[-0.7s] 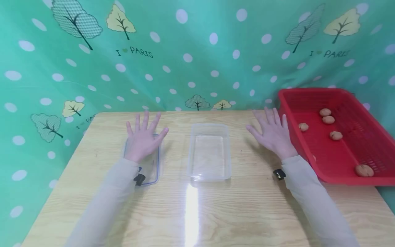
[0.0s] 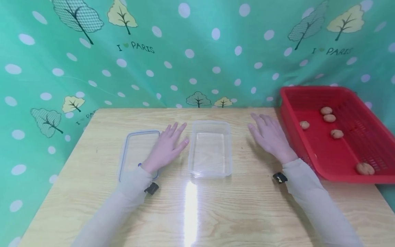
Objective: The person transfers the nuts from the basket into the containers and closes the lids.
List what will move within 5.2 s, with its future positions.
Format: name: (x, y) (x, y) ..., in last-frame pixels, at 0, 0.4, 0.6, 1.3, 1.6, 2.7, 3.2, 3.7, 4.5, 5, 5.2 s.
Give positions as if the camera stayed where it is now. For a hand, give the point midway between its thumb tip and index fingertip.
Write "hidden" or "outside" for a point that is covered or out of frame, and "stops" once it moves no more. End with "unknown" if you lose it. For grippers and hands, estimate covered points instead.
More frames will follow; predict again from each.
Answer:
small walnut: (304, 125) (304, 125) (304, 125) (304, 125) (304, 125) (304, 125) (304, 125) (304, 124) (304, 123) (305, 115) (304, 113)
left hand: (184, 132) (190, 139) (190, 139) (190, 142) (189, 141) (189, 142) (190, 141) stops
right hand: (250, 119) (250, 120) (252, 117) (269, 108) (277, 108) (305, 118) (311, 123) (306, 124) (304, 122) (306, 115) (307, 113)

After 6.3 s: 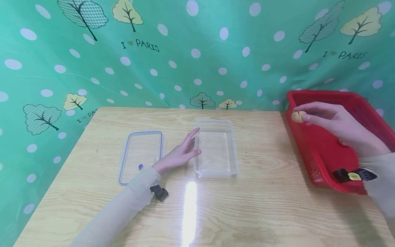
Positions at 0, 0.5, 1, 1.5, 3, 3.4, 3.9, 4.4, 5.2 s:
small walnut: (298, 117) (281, 119) (262, 127) (240, 139) (204, 163) (204, 167) stops
right hand: (300, 113) (281, 116) (261, 124) (239, 137) (198, 167) (199, 168) (204, 161) (213, 156) (240, 147)

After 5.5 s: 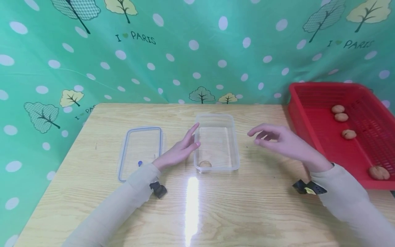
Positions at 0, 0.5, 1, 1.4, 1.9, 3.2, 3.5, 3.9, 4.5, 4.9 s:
right hand: (251, 139) (272, 130) (295, 119) (309, 117) (322, 120) unknown

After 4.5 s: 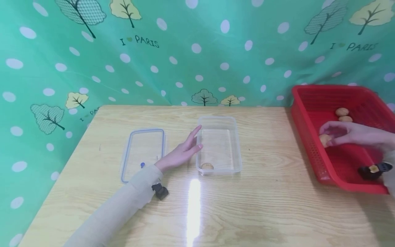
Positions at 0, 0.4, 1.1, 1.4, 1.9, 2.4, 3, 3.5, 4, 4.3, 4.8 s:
walnut: (325, 140) (329, 137) (327, 128) (320, 127) (301, 130) (282, 134) (265, 141) (253, 147) (241, 150) (233, 151) (224, 152)
right hand: (325, 140) (331, 136) (328, 128) (321, 128) (301, 129) (283, 133) (265, 140) (252, 147) (240, 150) (232, 152) (222, 154)

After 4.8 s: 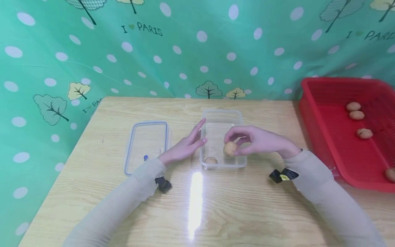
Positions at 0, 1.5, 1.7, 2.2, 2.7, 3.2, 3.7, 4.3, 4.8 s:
walnut: (230, 148) (210, 150) stops
right hand: (228, 150) (205, 148) (208, 143) (223, 138) (235, 134) (248, 128) (267, 120) (299, 112) (316, 108)

